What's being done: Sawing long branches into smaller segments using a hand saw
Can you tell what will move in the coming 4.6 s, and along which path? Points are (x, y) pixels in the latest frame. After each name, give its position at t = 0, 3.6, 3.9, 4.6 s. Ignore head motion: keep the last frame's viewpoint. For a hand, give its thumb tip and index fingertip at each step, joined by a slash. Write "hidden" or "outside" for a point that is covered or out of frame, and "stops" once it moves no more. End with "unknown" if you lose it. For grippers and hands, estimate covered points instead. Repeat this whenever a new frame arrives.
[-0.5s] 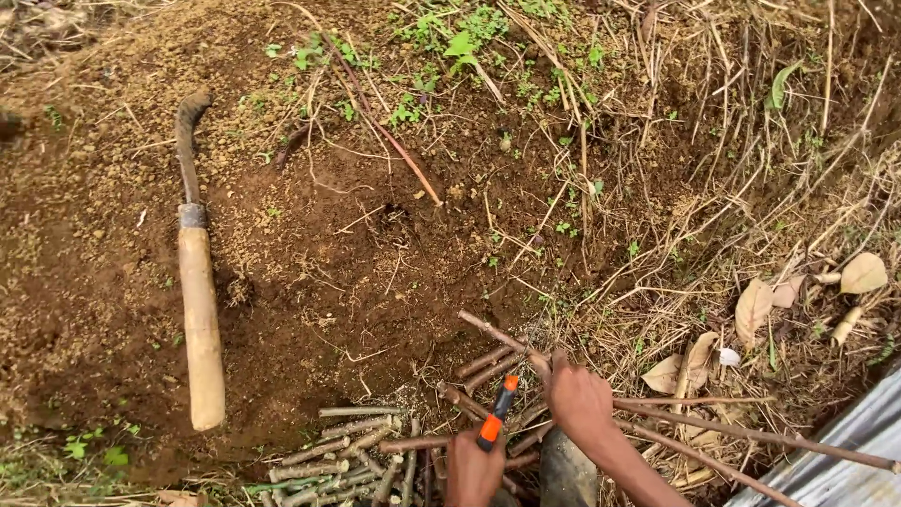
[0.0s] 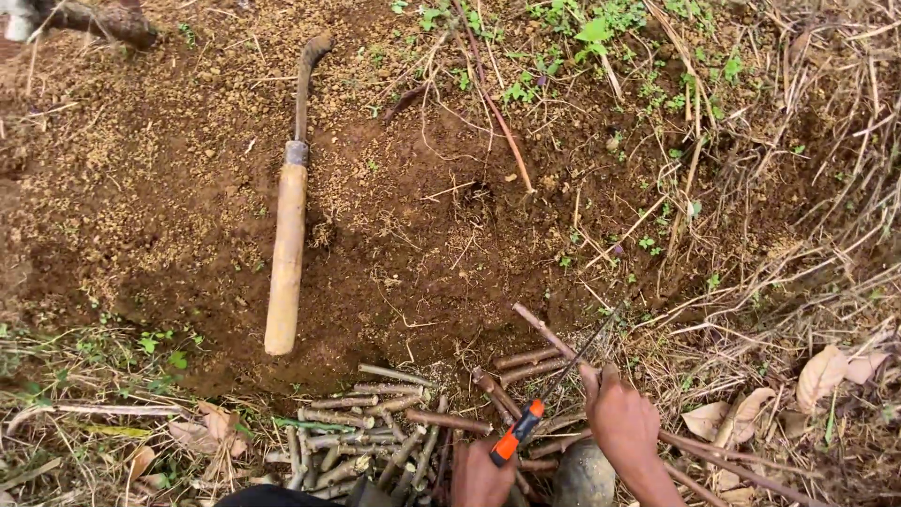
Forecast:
folding hand saw with orange and black handle: (535, 410) (542, 387) (536, 395) (513, 405)
long forked reddish-brown branch: (676, 442) hidden hidden (842, 489)
left hand: (511, 454)/(510, 450) (513, 447)/(505, 427) (512, 446)/(510, 453) (515, 447)/(507, 464)

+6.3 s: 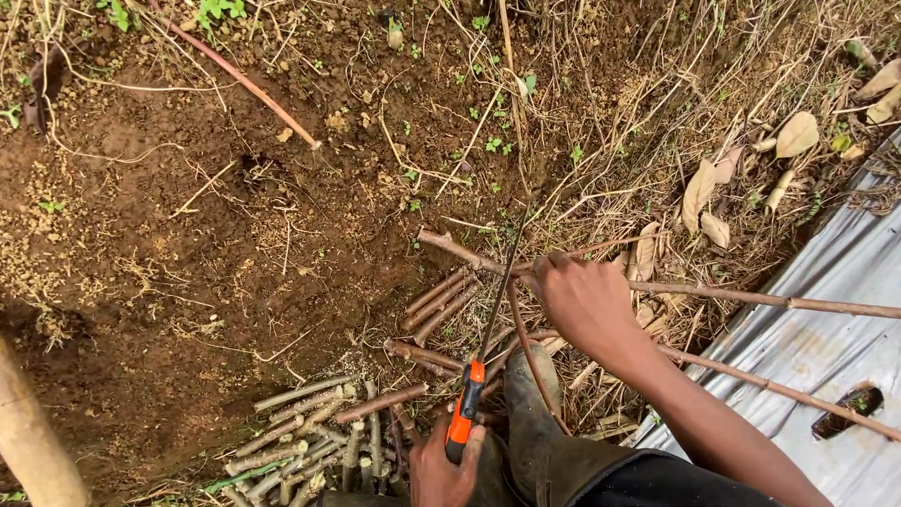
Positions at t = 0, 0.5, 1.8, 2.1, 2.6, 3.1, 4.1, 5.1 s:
folding hand saw with orange and black handle: (476, 372) (475, 387) (463, 383) (458, 376) (460, 380) (450, 411) (473, 331) (454, 396)
long forked reddish-brown branch: (664, 287) (671, 290) (642, 301) (634, 282) (641, 301) (632, 324) (632, 330) (632, 322)
left hand: (477, 429)/(463, 436) (478, 440)/(459, 445) (454, 443)/(443, 458) (448, 434)/(438, 448) (448, 434)/(446, 447) (440, 463)/(439, 475) (464, 398)/(452, 391) (443, 450)/(436, 461)
right hand: (523, 280)/(559, 281) (530, 282)/(561, 281) (515, 293)/(540, 292) (514, 323)/(539, 337) (747, 280)/(698, 331) (707, 315)/(663, 352) (510, 316)/(498, 304) (506, 313)/(542, 358)

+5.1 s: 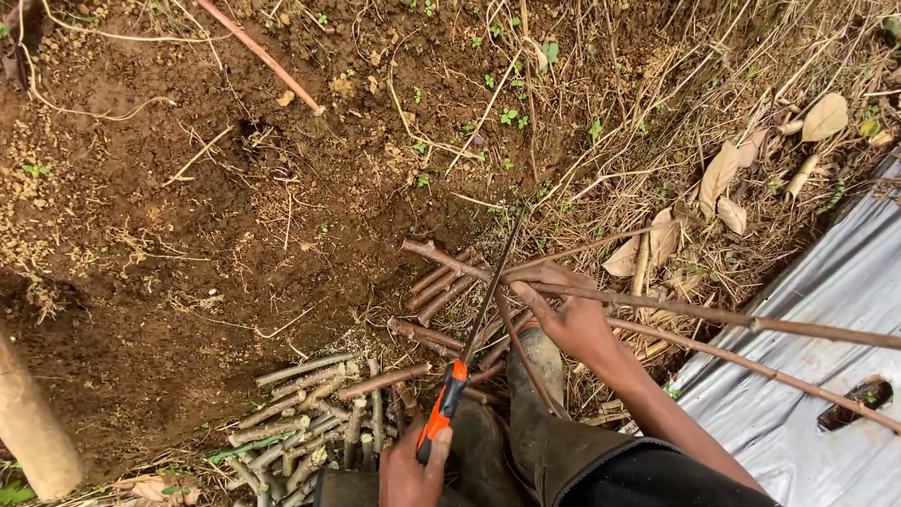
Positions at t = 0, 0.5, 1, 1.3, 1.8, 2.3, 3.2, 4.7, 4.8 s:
folding hand saw with orange and black handle: (459, 370) (476, 329) (452, 373) (465, 333) (469, 345) (481, 295) (478, 291) (453, 360) (481, 301)
long forked reddish-brown branch: (650, 301) (644, 327) (645, 290) (637, 323) (647, 288) (647, 289) (643, 292) (638, 312) (642, 333)
left hand: (447, 424)/(439, 434) (463, 394)/(453, 394) (437, 434)/(433, 431) (449, 396)/(452, 417) (456, 416)/(452, 423) (465, 356)/(462, 361) (467, 350)/(467, 375) (444, 415)/(440, 437) (463, 363)/(463, 389)
right hand: (517, 288)/(553, 336) (515, 298)/(539, 323) (515, 282)/(516, 268) (510, 287)/(506, 275) (512, 281)/(512, 269) (512, 278)/(523, 258) (510, 284)/(511, 262) (509, 286)/(513, 276) (511, 282)/(509, 270)

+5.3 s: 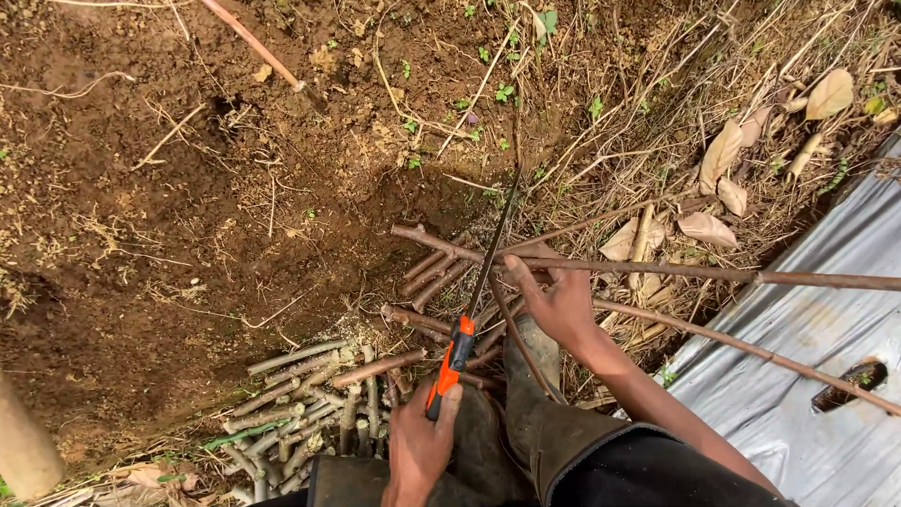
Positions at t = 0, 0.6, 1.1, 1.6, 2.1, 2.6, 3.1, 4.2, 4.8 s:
folding hand saw with orange and black handle: (466, 325) (474, 292) (446, 364) (466, 324) (475, 288) (449, 373) (473, 294) (448, 370) (468, 311)
left hand: (456, 392)/(449, 412) (460, 348)/(461, 368) (437, 413)/(436, 433) (455, 384)/(441, 416) (461, 345)/(466, 364) (441, 426)/(441, 438) (460, 361)/(463, 375) (446, 427)/(443, 442) (460, 376)/(458, 387)
right hand: (512, 272)/(512, 261) (511, 269)/(506, 261) (509, 272)/(511, 291) (511, 267)/(518, 291) (512, 265)/(508, 261) (510, 268)/(517, 274) stops

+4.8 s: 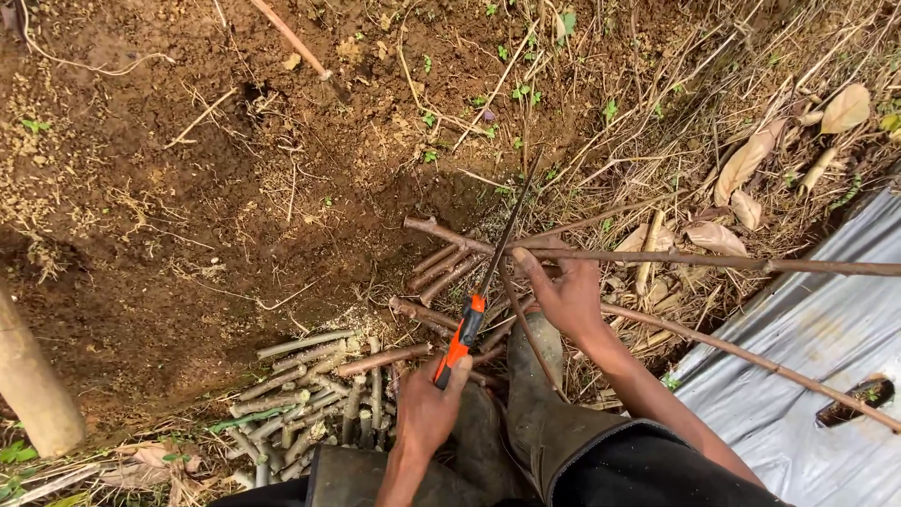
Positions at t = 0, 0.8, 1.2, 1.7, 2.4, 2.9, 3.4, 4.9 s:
folding hand saw with orange and black handle: (477, 303) (467, 335) (480, 290) (455, 365) (453, 354) (485, 287) (462, 338) (463, 340)
long forked reddish-brown branch: (655, 256) (658, 257) (653, 276) (654, 262) (656, 262) (652, 254) (649, 271) (650, 272)
left hand: (467, 365)/(465, 377) (458, 392)/(443, 422) (468, 351)/(464, 374) (446, 416)/(439, 439) (444, 400)/(433, 425) (468, 341)/(462, 359) (453, 381)/(448, 386) (453, 384)/(446, 408)
right hand: (524, 263)/(522, 270) (523, 262)/(525, 242) (521, 269)/(534, 241) (521, 262)/(517, 252) (521, 260)/(519, 261) (521, 260)/(515, 256) stops

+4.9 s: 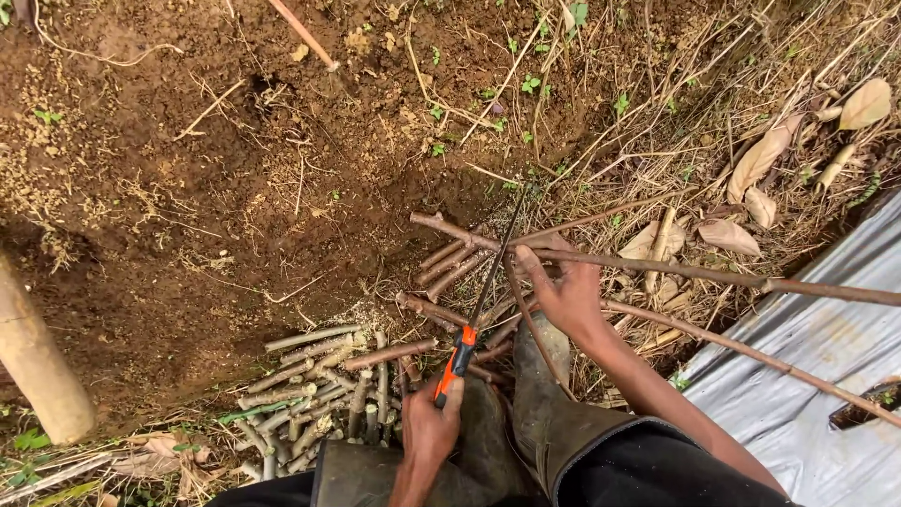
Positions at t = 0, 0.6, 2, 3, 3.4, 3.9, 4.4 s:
folding hand saw with orange and black handle: (469, 335) (466, 354) (487, 291) (487, 292) (520, 308) (431, 248) (441, 216)
long forked reddish-brown branch: (659, 268) (664, 233) (666, 247) (671, 251) (739, 258) (765, 303) (755, 355)
left hand: (458, 380)/(450, 403) (462, 403)/(453, 429) (478, 341)/(468, 365) (486, 345)/(474, 360) (515, 373)/(506, 377) (477, 309)/(471, 304) (513, 268)/(521, 292)
right hand: (524, 255)/(522, 245) (527, 250)/(523, 247) (530, 248)/(521, 248) (535, 252)/(528, 258) (577, 259)/(565, 262) (618, 287)/(585, 285) (662, 331)/(634, 323)

